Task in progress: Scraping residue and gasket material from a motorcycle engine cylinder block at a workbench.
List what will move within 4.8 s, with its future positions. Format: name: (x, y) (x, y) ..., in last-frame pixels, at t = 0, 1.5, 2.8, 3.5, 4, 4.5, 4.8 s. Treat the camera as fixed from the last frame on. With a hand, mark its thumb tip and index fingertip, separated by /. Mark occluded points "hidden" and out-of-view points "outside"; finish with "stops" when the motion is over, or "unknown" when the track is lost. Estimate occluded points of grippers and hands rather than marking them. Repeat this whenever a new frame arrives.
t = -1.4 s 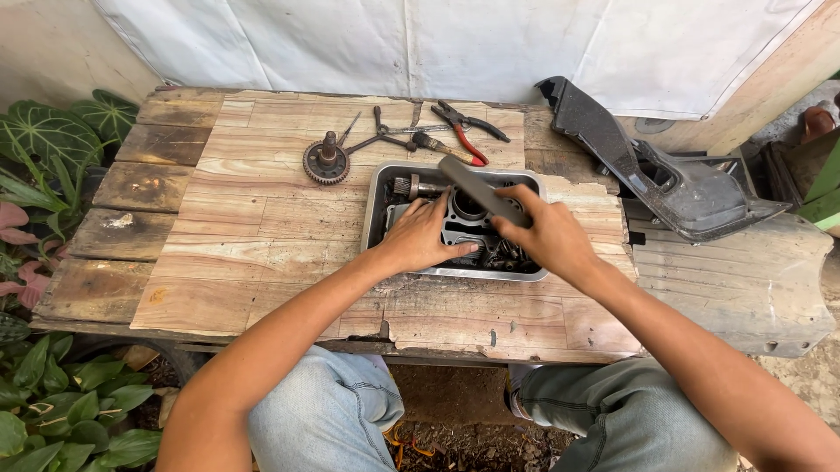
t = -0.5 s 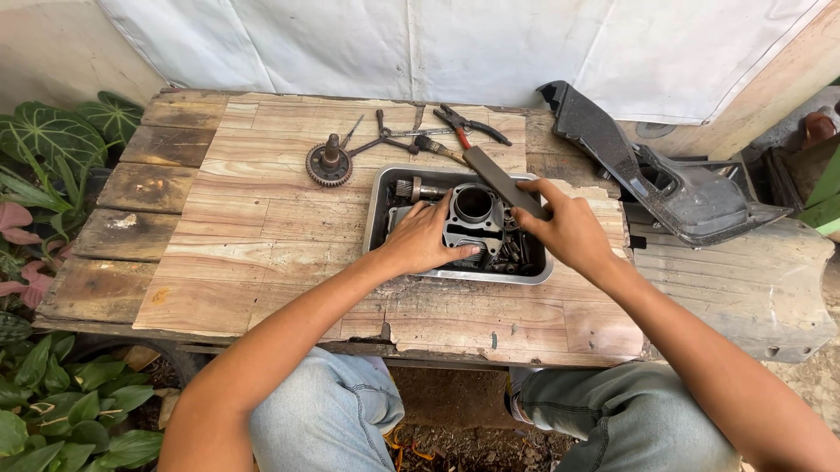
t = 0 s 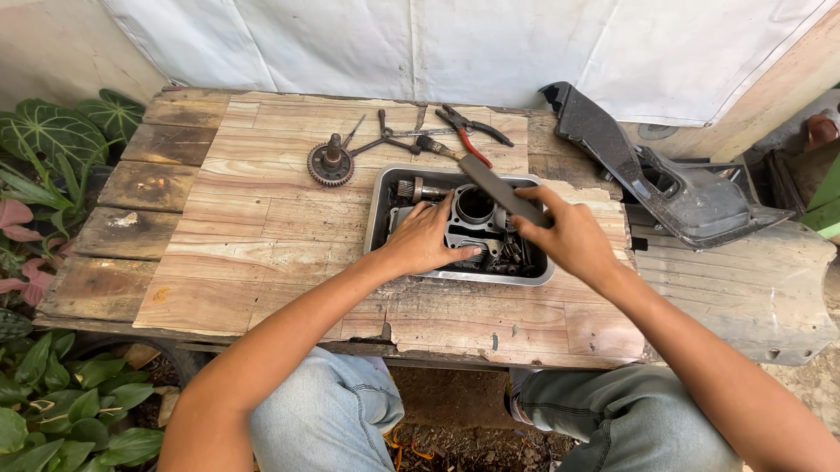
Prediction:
long grey sharpening stone: (508, 195) (518, 191) (507, 212) (498, 213) (533, 229) (497, 222) (502, 241)
right hand: (510, 222)/(511, 191) (517, 215)/(518, 186) (493, 221)/(506, 198) (486, 224)/(495, 198) (521, 240)/(530, 211) (490, 238)/(498, 210) (493, 258)/(500, 227)

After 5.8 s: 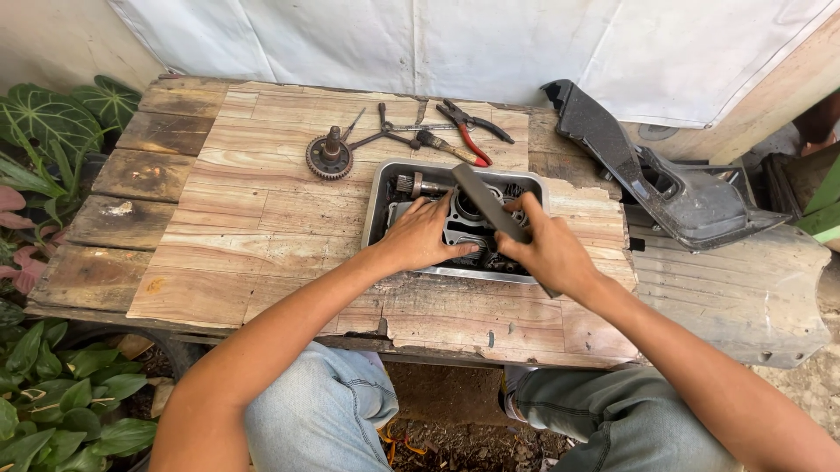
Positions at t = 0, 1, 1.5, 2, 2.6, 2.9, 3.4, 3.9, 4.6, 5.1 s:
long grey sharpening stone: (505, 227) (528, 208) (524, 209) (512, 216) (517, 211) (508, 219) stops
right hand: (494, 241)/(501, 211) (512, 221)/(522, 194) (510, 221)/(523, 193) (497, 227)/(508, 199) (499, 221)/(509, 195) (496, 232)/(504, 201) (497, 234)/(504, 203) (497, 242)/(504, 212) (501, 236)/(507, 205) (501, 237)/(509, 207)

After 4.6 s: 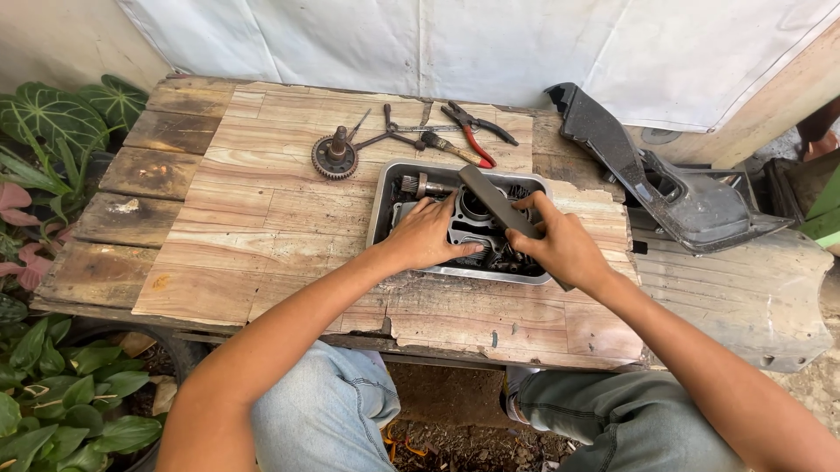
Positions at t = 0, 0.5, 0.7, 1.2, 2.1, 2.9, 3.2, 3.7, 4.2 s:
long grey sharpening stone: (516, 224) (517, 225) (519, 225) (509, 231) (495, 225) (526, 212) (507, 223) (533, 206) (513, 224)
right hand: (506, 237)/(512, 207) (506, 239)/(514, 209) (507, 237)/(512, 206) (499, 247)/(503, 215) (487, 239)/(492, 207) (510, 224)/(523, 195) (494, 236)/(500, 204) (517, 216)/(528, 188) (495, 235)/(505, 204)

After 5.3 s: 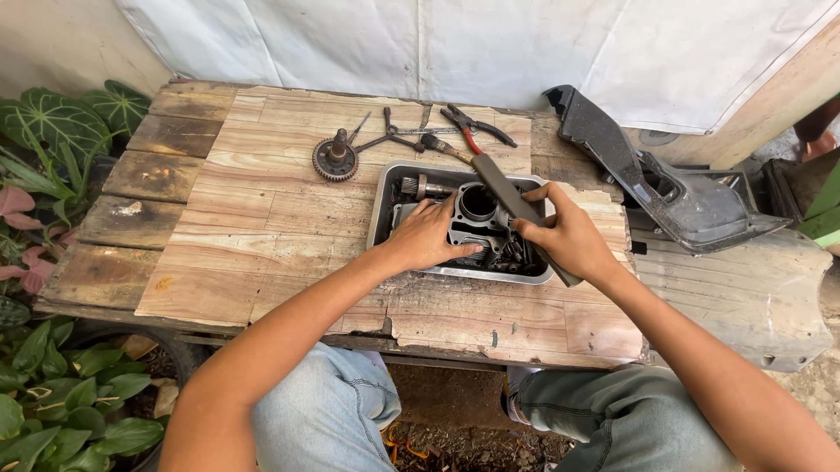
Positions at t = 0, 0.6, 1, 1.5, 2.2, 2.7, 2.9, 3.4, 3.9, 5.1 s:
long grey sharpening stone: (525, 218) (524, 221) (524, 216) (508, 223) (503, 231) (508, 230) (527, 216) (523, 221) (520, 213) (514, 212)
right hand: (511, 227)/(520, 200) (509, 230)/(515, 201) (511, 228)/(522, 201) (500, 242)/(503, 208) (501, 251)/(502, 218) (506, 251)/(507, 218) (523, 237)/(527, 205) (521, 234)/(522, 211) (517, 212)/(520, 201) (513, 236)/(515, 203)

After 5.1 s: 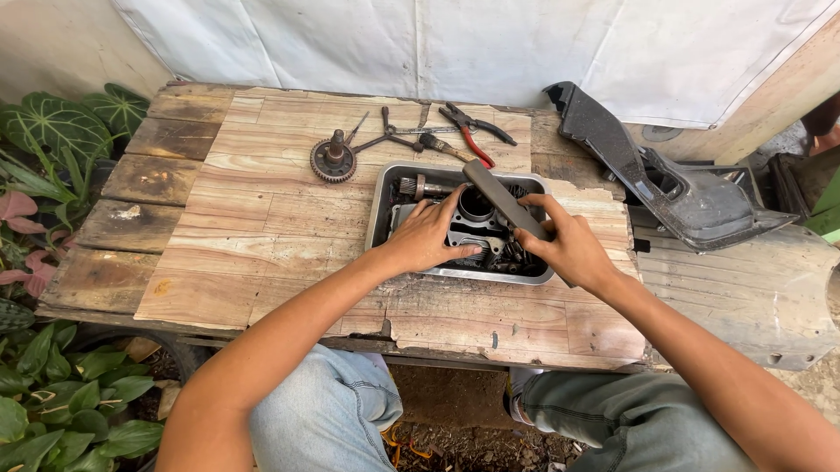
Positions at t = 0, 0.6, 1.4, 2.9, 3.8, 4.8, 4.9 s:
long grey sharpening stone: (516, 214) (495, 205) (518, 215) (520, 199) (513, 205) (513, 191) (496, 200)
right hand: (515, 238)/(517, 204) (504, 233)/(503, 198) (532, 245)/(528, 217) (529, 222)/(525, 192) (530, 231)/(523, 200) (519, 224)/(514, 185) (507, 235)/(500, 197)

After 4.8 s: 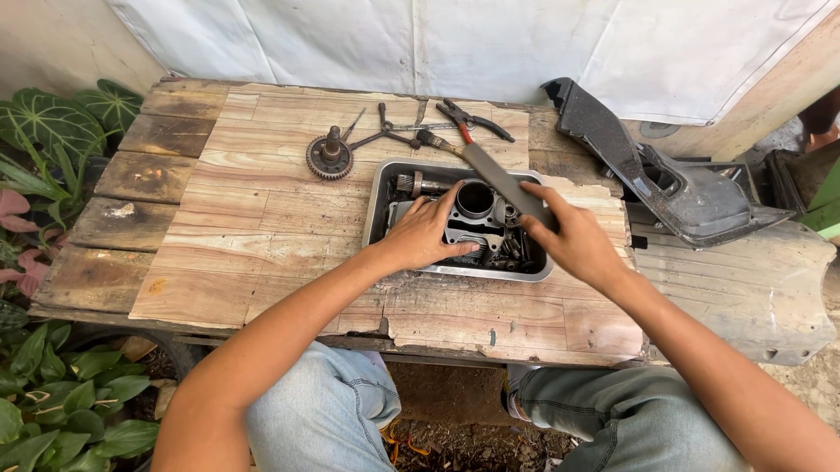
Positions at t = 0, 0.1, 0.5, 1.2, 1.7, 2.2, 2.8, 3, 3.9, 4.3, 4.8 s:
long grey sharpening stone: (511, 189) (493, 198) (517, 186) (521, 179) (509, 184) (505, 182) (506, 186) (506, 185) (512, 195) (519, 190) (507, 184)
left hand: (477, 244)/(459, 181) (478, 245)/(458, 185) (477, 245)/(459, 181) (476, 244)/(459, 181) (475, 244)/(460, 180) (477, 243)/(460, 180) (477, 243)/(460, 179) (477, 243)/(460, 179) (479, 247)/(461, 180) (478, 246)/(461, 181) (476, 200)/(457, 179)
right hand: (517, 222)/(511, 183) (505, 234)/(498, 195) (519, 219)/(518, 183) (524, 208)/(521, 175) (530, 208)/(524, 190) (530, 207)/(520, 191) (532, 208)/(521, 194) (529, 209)/(520, 192) (522, 225)/(517, 192) (529, 220)/(526, 190) (515, 213)/(511, 186)

